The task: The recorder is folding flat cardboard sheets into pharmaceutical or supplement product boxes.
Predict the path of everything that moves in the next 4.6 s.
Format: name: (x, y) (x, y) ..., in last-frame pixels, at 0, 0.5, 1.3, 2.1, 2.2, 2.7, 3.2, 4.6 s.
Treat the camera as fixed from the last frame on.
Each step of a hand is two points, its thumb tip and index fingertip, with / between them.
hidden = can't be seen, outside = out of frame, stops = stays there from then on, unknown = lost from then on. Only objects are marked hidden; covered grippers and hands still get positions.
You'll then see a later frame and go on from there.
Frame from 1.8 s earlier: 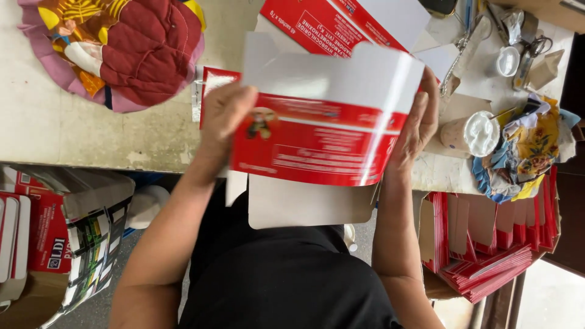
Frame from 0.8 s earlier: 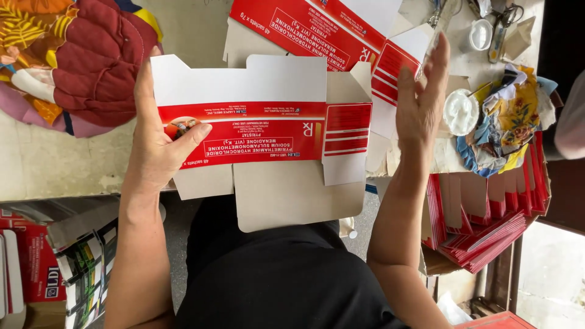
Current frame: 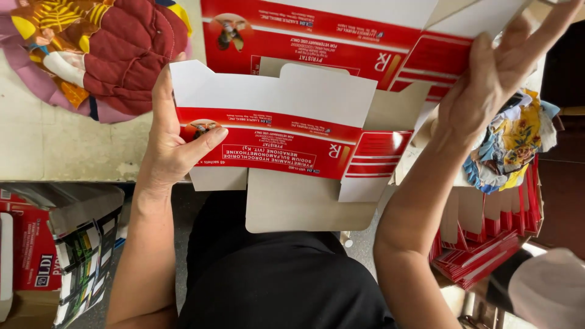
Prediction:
red-and-white medicine carton: (288, 146) (298, 145) (304, 140) (295, 137) (290, 136) (283, 142) (285, 138) (324, 188)
left hand: (222, 131)/(180, 67) (241, 125)/(232, 75) (268, 152)/(229, 92) (266, 149)/(222, 97) (265, 146)/(221, 102) (268, 147)/(226, 114) (267, 147)/(225, 114) (358, 167)/(354, 154)
right hand: (465, 42)/(557, 4) (532, 26)/outside (411, 110)/(400, 95) (486, 143)/(463, 132) (500, 140)/(485, 114) (257, 84)/(231, 68) (292, 102)/(279, 90) (360, 132)/(368, 64)

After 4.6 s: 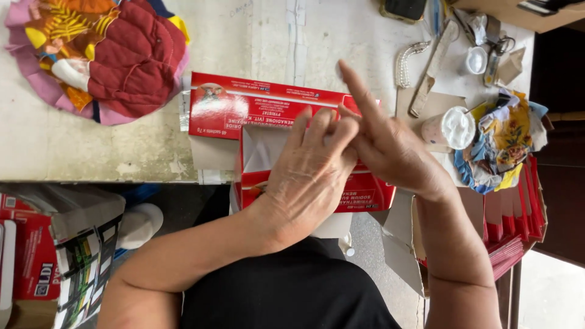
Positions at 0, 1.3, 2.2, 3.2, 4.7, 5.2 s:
red-and-white medicine carton: (315, 183) (267, 145) hidden hidden hidden (186, 117)
red-and-white medicine carton: hidden hidden (258, 145) (273, 136) (284, 134) (286, 141)
left hand: (348, 162)/(344, 149) (289, 128)/(271, 76) (153, 91)/(183, 60) (237, 119)/(188, 55) (259, 142)/(212, 110) (274, 119)/(268, 70)
right hand: (350, 129)/(354, 61) (398, 11)/outside (332, 105)/(373, 54) (318, 126)/(370, 76) (253, 89)/(212, 70) (342, 115)/(385, 81)

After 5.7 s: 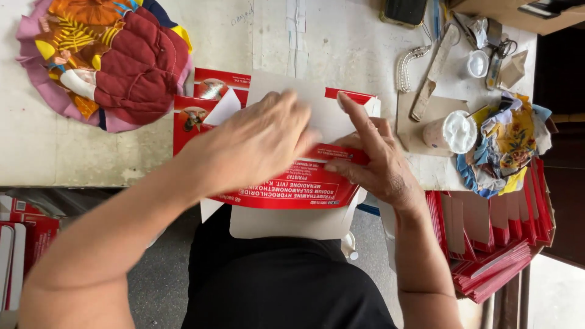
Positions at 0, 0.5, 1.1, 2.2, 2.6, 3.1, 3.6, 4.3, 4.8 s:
red-and-white medicine carton: (288, 174) (302, 185) (299, 176) (265, 134) (225, 138) (162, 143) stops
red-and-white medicine carton: hidden hidden hidden hidden (281, 134) (274, 158) (262, 142) (272, 147) (282, 145)
left hand: (296, 139)/(290, 132) (326, 171)/(312, 167) (310, 155)/(295, 151) (281, 123)/(266, 70) (177, 118)/(199, 92) (202, 123)/(212, 129) (194, 110)/(174, 58) (251, 162)/(204, 100) (259, 157)/(209, 100)
right hand: (327, 168)/(358, 89) (308, 122)/(303, 51) (379, 116)/(396, 73) unknown

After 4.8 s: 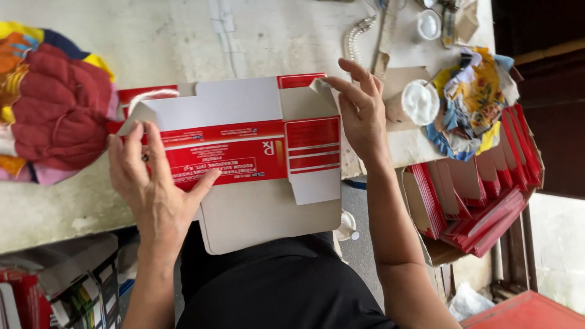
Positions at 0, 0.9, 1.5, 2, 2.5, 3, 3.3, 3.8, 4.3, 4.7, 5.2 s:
red-and-white medicine carton: (239, 157) (233, 160) (238, 175) (239, 200) (245, 201) (242, 194) (235, 170) (226, 165) (221, 163) (176, 173) (111, 188)
red-and-white medicine carton: hidden hidden hidden hidden hidden hidden hidden hidden outside (222, 144) (243, 183)
left hand: (221, 173)/(149, 128) (211, 173)/(151, 160) (209, 115)/(213, 67) (261, 186)/(237, 174) (268, 180)/(256, 177) (254, 168)/(241, 169) (215, 137)/(194, 116) (265, 170)/(228, 106) (258, 172)/(217, 101) (92, 168)/(140, 137) (151, 164)/(178, 154)
right hand: (342, 98)/(330, 81) (184, 132)/(127, 119) (315, 120)/(366, 83) (282, 169)/(275, 101) (265, 143)/(223, 65) (313, 110)/(324, 47) (272, 122)/(267, 83) unknown

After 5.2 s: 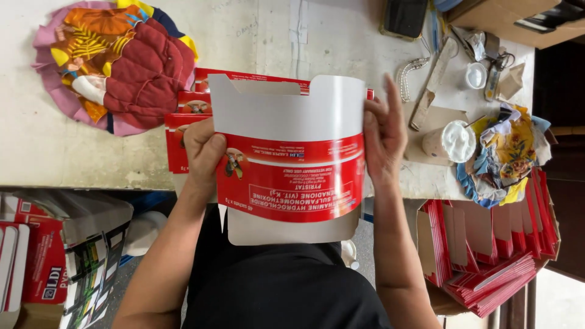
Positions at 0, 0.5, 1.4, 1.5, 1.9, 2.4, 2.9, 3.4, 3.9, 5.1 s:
red-and-white medicine carton: (291, 174) (261, 163) (296, 147) (292, 147) (289, 147) (293, 145) (292, 147) (288, 148) (299, 159) (322, 181)
left hand: (219, 138)/(238, 136) (190, 139)/(185, 124) (279, 162)/(227, 104) (279, 161)/(223, 103) (275, 164)/(231, 101) (276, 159)/(232, 99) (271, 159)/(227, 123) (274, 161)/(230, 133) (296, 89)/(321, 45) (342, 163)/(328, 165)
right hand: (373, 117)/(397, 86) (322, 148)/(375, 93) (356, 131)/(413, 88) (359, 128)/(408, 86) (475, 172)/(463, 143) (401, 118)/(387, 101) (387, 103)/(379, 92) (287, 121)/(250, 115) (385, 123)/(437, 98) (404, 117)/(445, 65)

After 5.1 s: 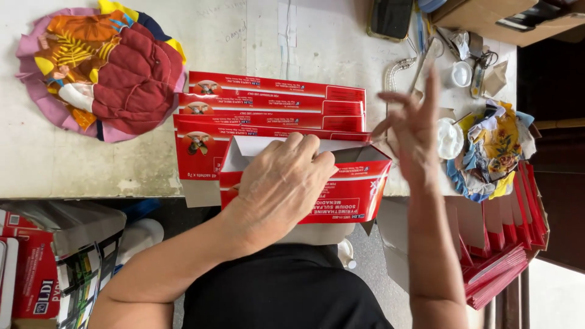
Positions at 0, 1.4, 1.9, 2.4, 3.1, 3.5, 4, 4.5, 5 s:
red-and-white medicine carton: (306, 187) (263, 158) (162, 159) (162, 159) hidden hidden hidden hidden hidden
red-and-white medicine carton: hidden hidden (278, 158) (281, 179) (269, 154) (276, 154) stops
left hand: (325, 169)/(311, 172) (282, 139)/(253, 79) (190, 129)/(204, 99) (191, 131)/(197, 149) (208, 111)/(145, 63) (262, 169)/(208, 107) (262, 169)/(210, 111) (261, 167)/(211, 109) (259, 163)/(210, 127)

